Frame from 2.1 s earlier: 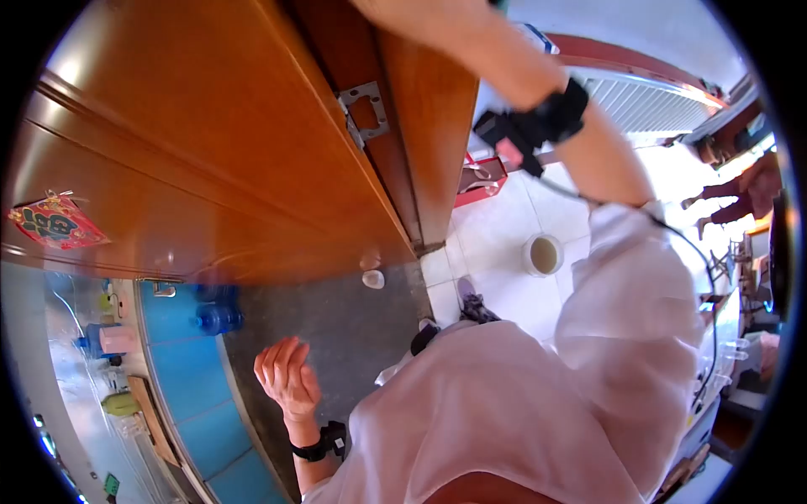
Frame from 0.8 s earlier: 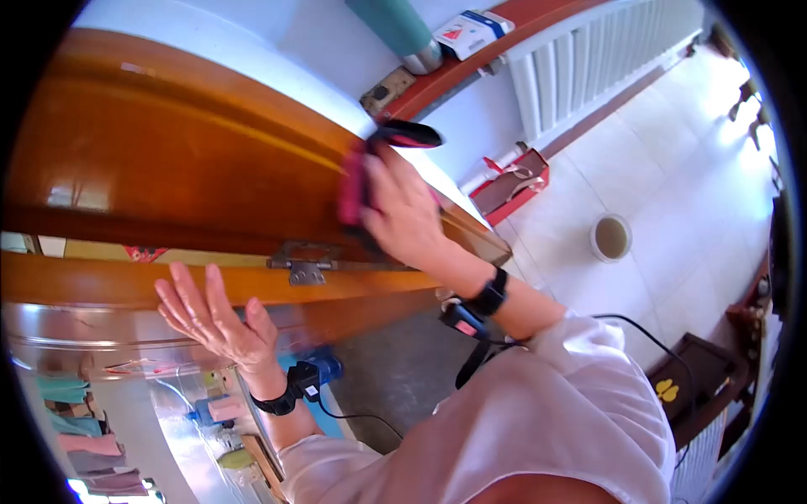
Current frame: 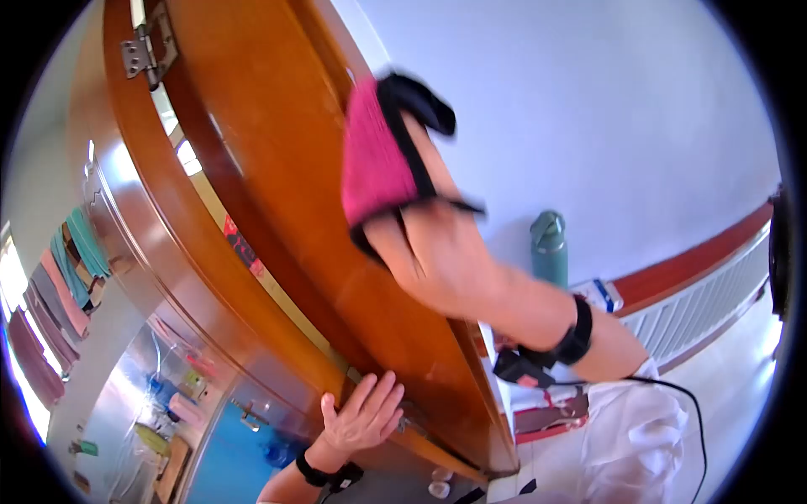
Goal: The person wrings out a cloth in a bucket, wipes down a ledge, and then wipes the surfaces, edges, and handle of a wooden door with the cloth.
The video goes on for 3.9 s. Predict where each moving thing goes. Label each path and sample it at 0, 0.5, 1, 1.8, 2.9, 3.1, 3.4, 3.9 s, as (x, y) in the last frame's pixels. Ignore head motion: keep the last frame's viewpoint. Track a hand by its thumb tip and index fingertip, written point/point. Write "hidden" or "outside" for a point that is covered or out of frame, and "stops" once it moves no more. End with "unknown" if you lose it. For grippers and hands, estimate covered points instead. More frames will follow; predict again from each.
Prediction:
pink and black cleaning cloth: (391, 151) outside (499, 426) (475, 402) (456, 410) (459, 435) (470, 474) (478, 451)
left hand: (394, 408)/(395, 387) (392, 411)/(393, 387) (394, 409)/(398, 386) (300, 472)/(303, 469) (276, 468)/(273, 463) (292, 468)/(291, 463) (291, 452)/(291, 447) (327, 464)/(331, 460)
right hand: (373, 223)/(378, 179) outside (480, 436)/(502, 409) (449, 407)/(450, 387) (438, 421)/(428, 407) (450, 452)/(446, 442) (482, 468)/(488, 458) (478, 446)/(497, 440)

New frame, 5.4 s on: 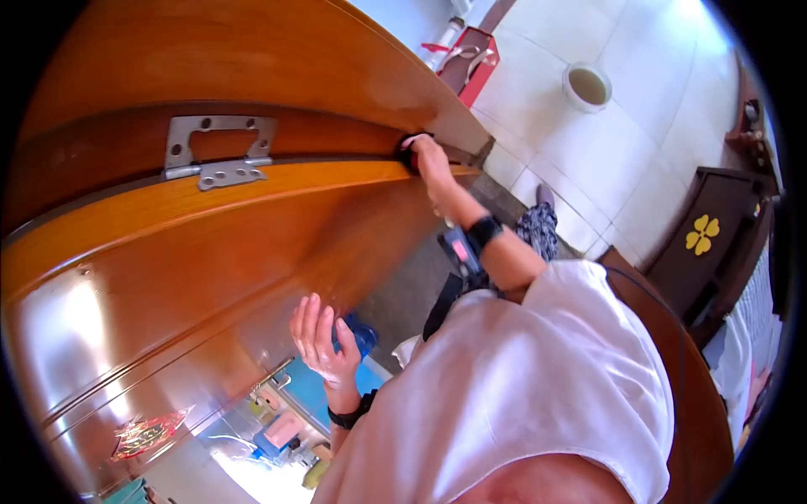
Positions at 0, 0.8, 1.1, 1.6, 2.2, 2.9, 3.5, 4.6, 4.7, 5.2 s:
pink and black cleaning cloth: (411, 150) (440, 111) (446, 104) (423, 55) outside (481, 112) (537, 145) (521, 164) (521, 165) (538, 162)
left hand: (336, 319)/(326, 306) (338, 314)/(330, 301) (347, 307)/(340, 292) (395, 255)/(388, 237) (439, 216)/(432, 193) (471, 185)/(467, 162) (531, 179)/(518, 154) (496, 167)/(485, 165) (493, 169)/(480, 160) (505, 177)/(500, 174)
right hand: (412, 146)/(398, 148) (444, 121)/(431, 103) (416, 117)/(430, 90) (418, 95)/(410, 50) (362, 22)/outside (495, 97)/(480, 100) (556, 138)/(536, 137) (565, 170)/(564, 172) (561, 178)/(561, 179) (569, 167)/(573, 162)

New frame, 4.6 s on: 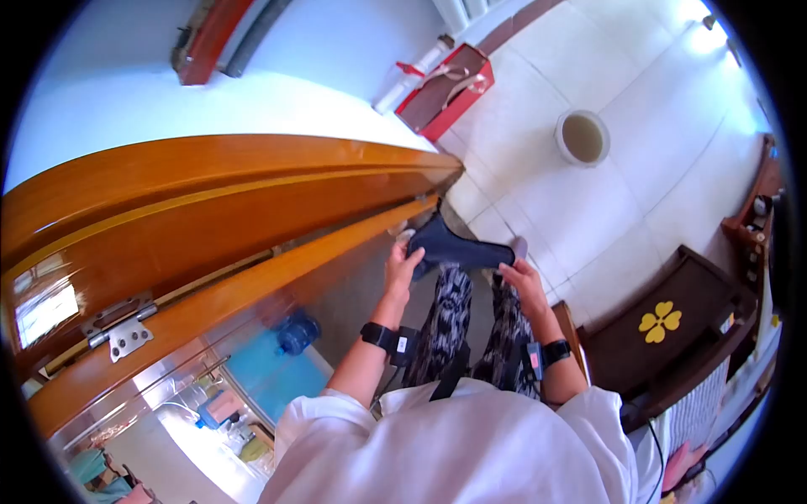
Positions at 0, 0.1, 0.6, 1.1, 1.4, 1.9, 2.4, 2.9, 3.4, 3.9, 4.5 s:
pink and black cleaning cloth: (454, 248) (456, 245) (477, 246) (486, 249) (452, 247) (410, 205) (428, 177) (437, 158) (432, 151) (448, 161) (446, 163)
left hand: (424, 247)/(415, 238) (420, 247)/(411, 232) (433, 256)/(428, 252) (459, 242)/(453, 243) (448, 249)/(438, 234) (384, 310)/(379, 292) (387, 313)/(381, 302) (424, 301)/(422, 292) (435, 276)/(433, 265) (470, 261)/(469, 252) (479, 262)/(479, 255)
right hand: (502, 265)/(502, 266) (499, 265)/(499, 265) (511, 258)/(519, 251) (512, 249)/(520, 249) (481, 274)/(477, 261) (436, 207)/(432, 194) (433, 171)/(436, 175) (433, 161)/(434, 156) (434, 158)/(433, 151) (450, 159)/(447, 156) (449, 163)/(448, 156)

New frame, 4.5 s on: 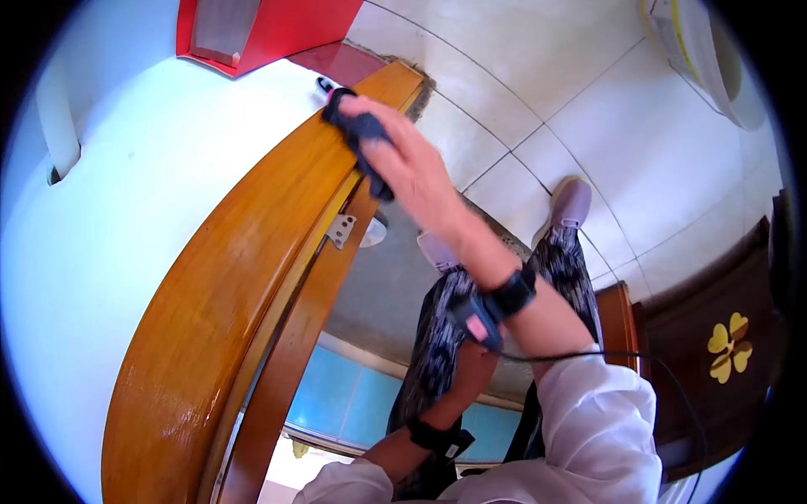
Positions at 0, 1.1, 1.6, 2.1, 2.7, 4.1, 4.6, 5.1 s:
pink and black cleaning cloth: (359, 136) (364, 181) (387, 145) (378, 211) (373, 165) outside hidden hidden
left hand: (503, 340)/(502, 321) (481, 336)/(487, 324) (518, 367)/(521, 349) (517, 362)/(514, 342) (536, 371)/(540, 352) outside unknown
right hand: (369, 136)/(359, 105) (381, 156)/(378, 141) (391, 136)/(386, 124) (402, 219)/(393, 195) (380, 177)/(376, 159) unknown

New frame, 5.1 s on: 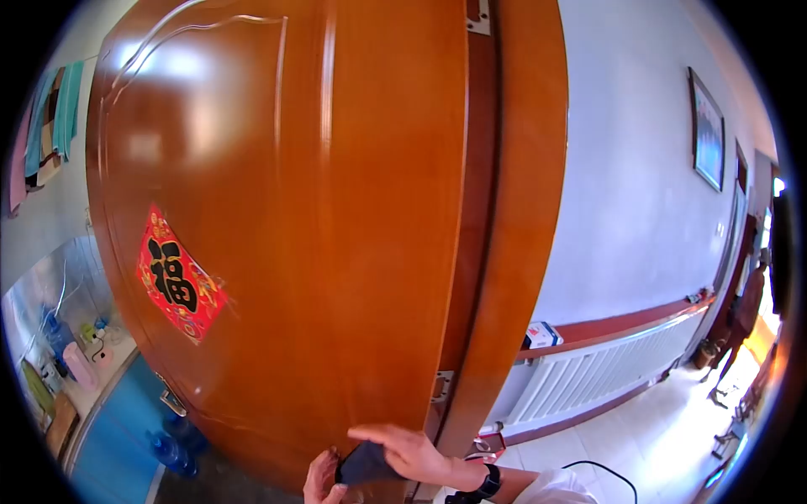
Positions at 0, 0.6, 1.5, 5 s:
pink and black cleaning cloth: (367, 464) (352, 442) (314, 163) hidden
left hand: (351, 484)/(327, 452) (349, 431)/(347, 433) (137, 301)/(129, 282) unknown
right hand: (387, 444)/(366, 427) (374, 452)/(365, 421) (297, 228)/(270, 168) unknown

